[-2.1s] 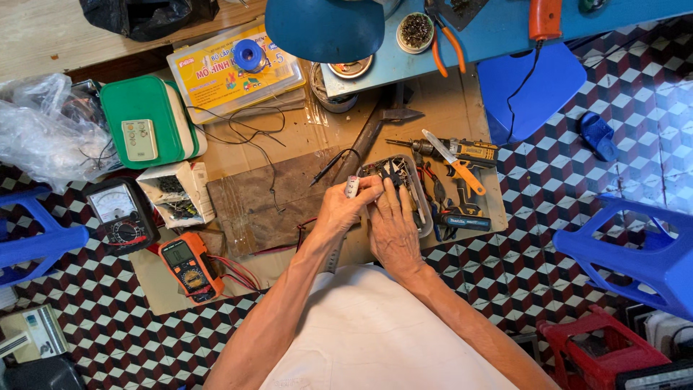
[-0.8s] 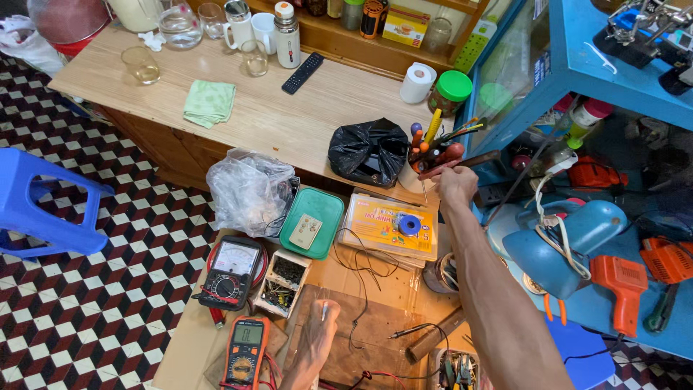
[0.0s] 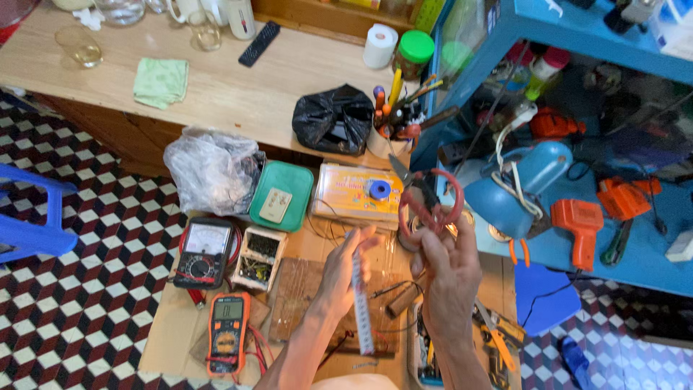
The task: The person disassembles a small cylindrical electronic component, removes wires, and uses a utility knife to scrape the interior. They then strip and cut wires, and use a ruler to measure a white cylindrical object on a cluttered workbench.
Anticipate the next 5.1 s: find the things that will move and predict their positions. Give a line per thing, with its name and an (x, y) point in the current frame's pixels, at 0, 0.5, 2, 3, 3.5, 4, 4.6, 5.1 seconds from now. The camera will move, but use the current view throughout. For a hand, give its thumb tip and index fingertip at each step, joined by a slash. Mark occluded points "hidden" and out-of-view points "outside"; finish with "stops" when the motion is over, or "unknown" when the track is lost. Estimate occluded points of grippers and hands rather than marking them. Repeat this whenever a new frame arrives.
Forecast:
white measuring tape strip: (361, 300) (432, 313) (440, 280) (437, 278) (436, 283) (440, 279) (427, 278) (422, 285)
red-handled scissors: (424, 197) (451, 292) (516, 304) (503, 303) (500, 306) (492, 306) (474, 300) (465, 295)
left hand: (353, 233)/(371, 232) (458, 262)/(462, 263) (386, 229)/(395, 225) (399, 226)/(412, 224) (399, 228)/(416, 226) (423, 228)/(430, 228) (432, 235)/(438, 247) (430, 242)/(437, 253)
right hand: (429, 242)/(440, 216) (486, 334)/(456, 321) (479, 311)/(484, 296) (472, 315)/(480, 303) (471, 321)/(480, 307) (468, 321)/(476, 313) (472, 311)/(477, 315) (466, 306)/(467, 309)

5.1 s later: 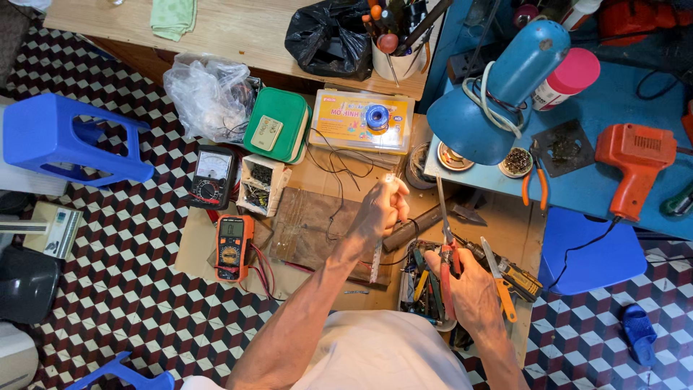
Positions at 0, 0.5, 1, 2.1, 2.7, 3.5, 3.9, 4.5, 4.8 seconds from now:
white measuring tape strip: (380, 231) (373, 243) (404, 198) (411, 189) (405, 192) (355, 246) (359, 247) (363, 252) (364, 258)
red-handled scissors: (447, 245) (439, 245) (445, 235) (449, 235) (445, 235) (439, 251) (434, 266) (418, 257) (420, 255)
left hand: (392, 180)/(404, 194) (399, 192)/(403, 220) (418, 185)/(420, 183) (427, 191)/(429, 192) (421, 193)/(424, 194) (372, 205)/(376, 199) (377, 207)/(383, 201) (386, 212)/(389, 213) (390, 220)/(396, 222)
right hand: (431, 256)/(444, 260) (423, 269)/(441, 259) (426, 262)/(452, 245) (427, 259)/(454, 248) (423, 259)/(454, 245) (424, 260)/(437, 283) (420, 270)/(436, 295) (404, 276)/(424, 254) (406, 275)/(427, 256)

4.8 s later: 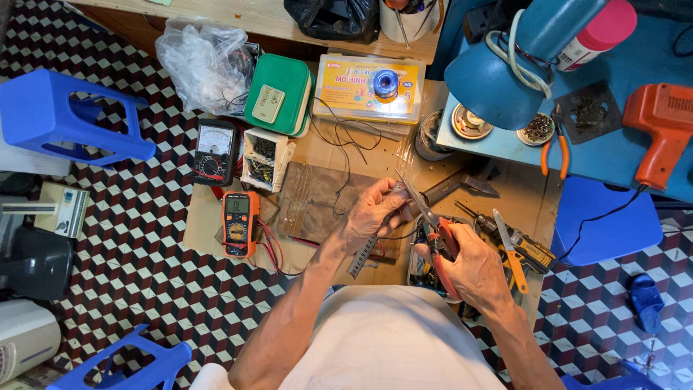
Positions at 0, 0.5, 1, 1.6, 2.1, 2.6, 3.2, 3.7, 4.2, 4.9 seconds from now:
white measuring tape strip: (374, 234) (376, 231) (377, 229) (380, 228) (377, 224) (369, 239) (378, 205) (359, 173) stops
red-handled scissors: (432, 230) (435, 229) (436, 227) (436, 227) (453, 228) (471, 221) (473, 222) (455, 239) (441, 241) (439, 237)
left hand: (401, 194)/(407, 196) (405, 194)/(409, 199) (407, 191)/(415, 201) (408, 194)/(416, 201) (390, 176)/(414, 197) (421, 246)/(425, 214) (420, 230)/(424, 225) (410, 193)/(413, 189) stops
right hand: (418, 250)/(439, 231) (419, 252)/(443, 231) (420, 254)/(446, 233) (418, 253)/(445, 235) (437, 243)/(447, 247) (439, 238)/(437, 229) (438, 228)/(441, 223) (439, 253)/(436, 265) (424, 262)/(445, 249) (421, 264)/(448, 243)

